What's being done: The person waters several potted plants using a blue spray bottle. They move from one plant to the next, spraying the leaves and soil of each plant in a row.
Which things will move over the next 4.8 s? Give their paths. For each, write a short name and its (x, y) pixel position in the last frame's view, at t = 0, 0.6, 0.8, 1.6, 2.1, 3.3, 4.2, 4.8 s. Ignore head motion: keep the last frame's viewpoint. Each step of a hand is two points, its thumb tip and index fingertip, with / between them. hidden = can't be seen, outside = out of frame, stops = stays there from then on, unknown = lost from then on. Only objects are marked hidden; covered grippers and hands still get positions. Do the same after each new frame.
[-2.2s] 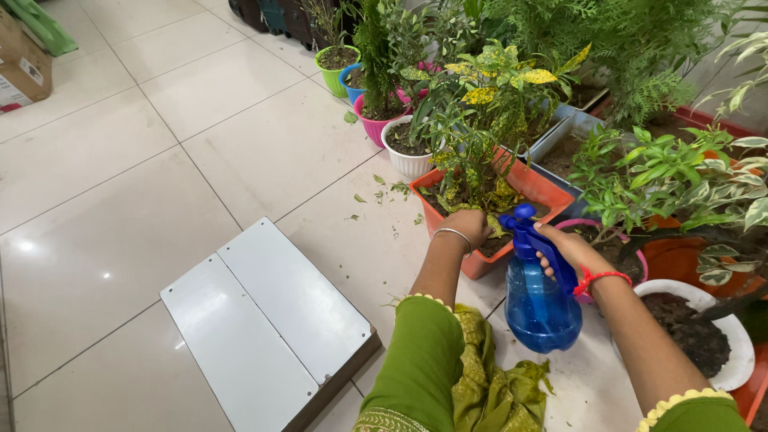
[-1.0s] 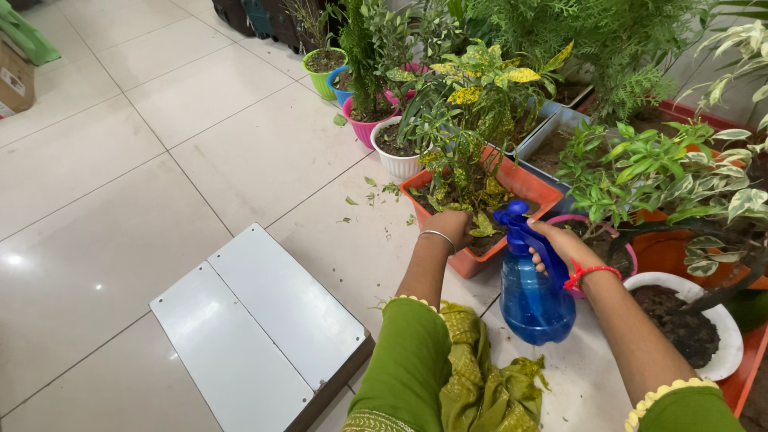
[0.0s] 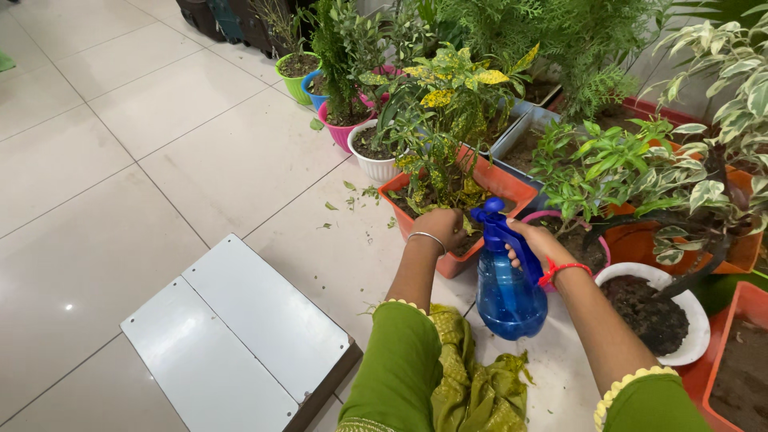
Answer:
left hand: (461, 233)/(457, 226) (461, 232)/(457, 222) (457, 234)/(453, 227) (453, 236)/(451, 231) (450, 235)/(449, 231) (445, 232)/(445, 231) (438, 235)/(440, 233) (438, 235)/(440, 234)
right hand: (510, 219)/(508, 243) (505, 220)/(503, 244) (502, 226)/(502, 246) (505, 224)/(501, 242) (507, 221)/(504, 241) (526, 205)/(512, 231) (512, 214)/(507, 239) (520, 214)/(516, 241)

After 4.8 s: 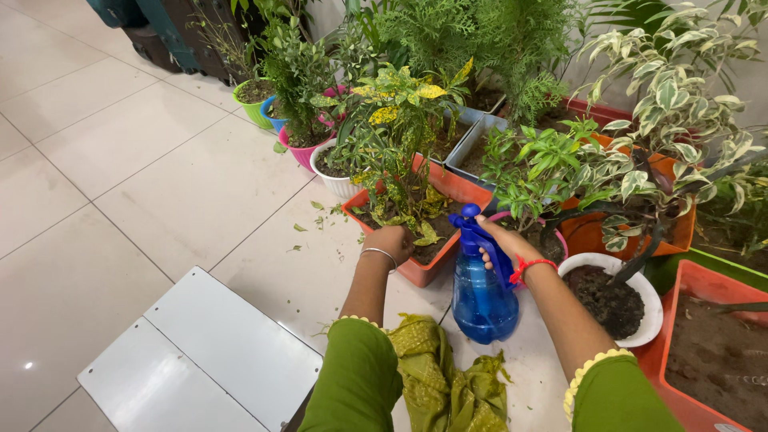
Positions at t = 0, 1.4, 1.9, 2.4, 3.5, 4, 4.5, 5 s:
left hand: (406, 248)/(408, 247) (412, 244)/(411, 243) (411, 243)/(412, 243) (413, 245)/(413, 244) (419, 234)/(416, 235) (420, 219)/(420, 224) (441, 213)/(436, 219) (442, 214)/(438, 218)
right hand: (481, 219)/(481, 245) (478, 218)/(475, 242) (480, 222)/(477, 237) (479, 219)/(477, 242) (476, 224)/(476, 246) (463, 228)/(466, 246) (448, 232)/(452, 251) (449, 230)/(454, 252)

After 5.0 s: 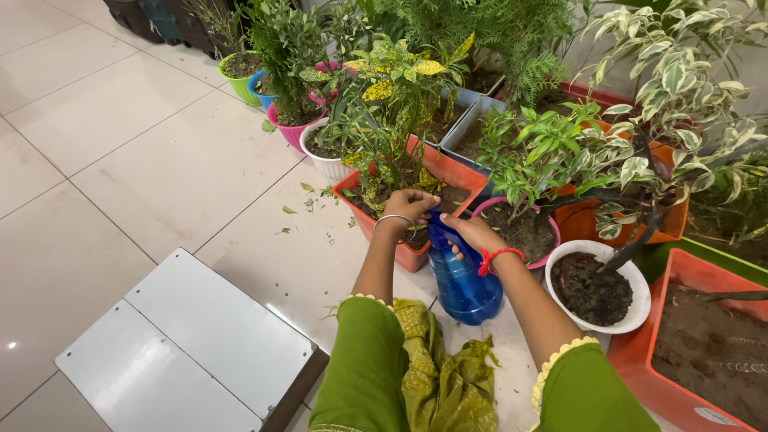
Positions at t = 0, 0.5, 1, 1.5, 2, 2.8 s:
left hand: (437, 198)/(433, 202) (436, 196)/(434, 200) (436, 202)/(429, 213) (435, 204)/(429, 219) (435, 204)/(429, 216) (442, 199)/(435, 211)

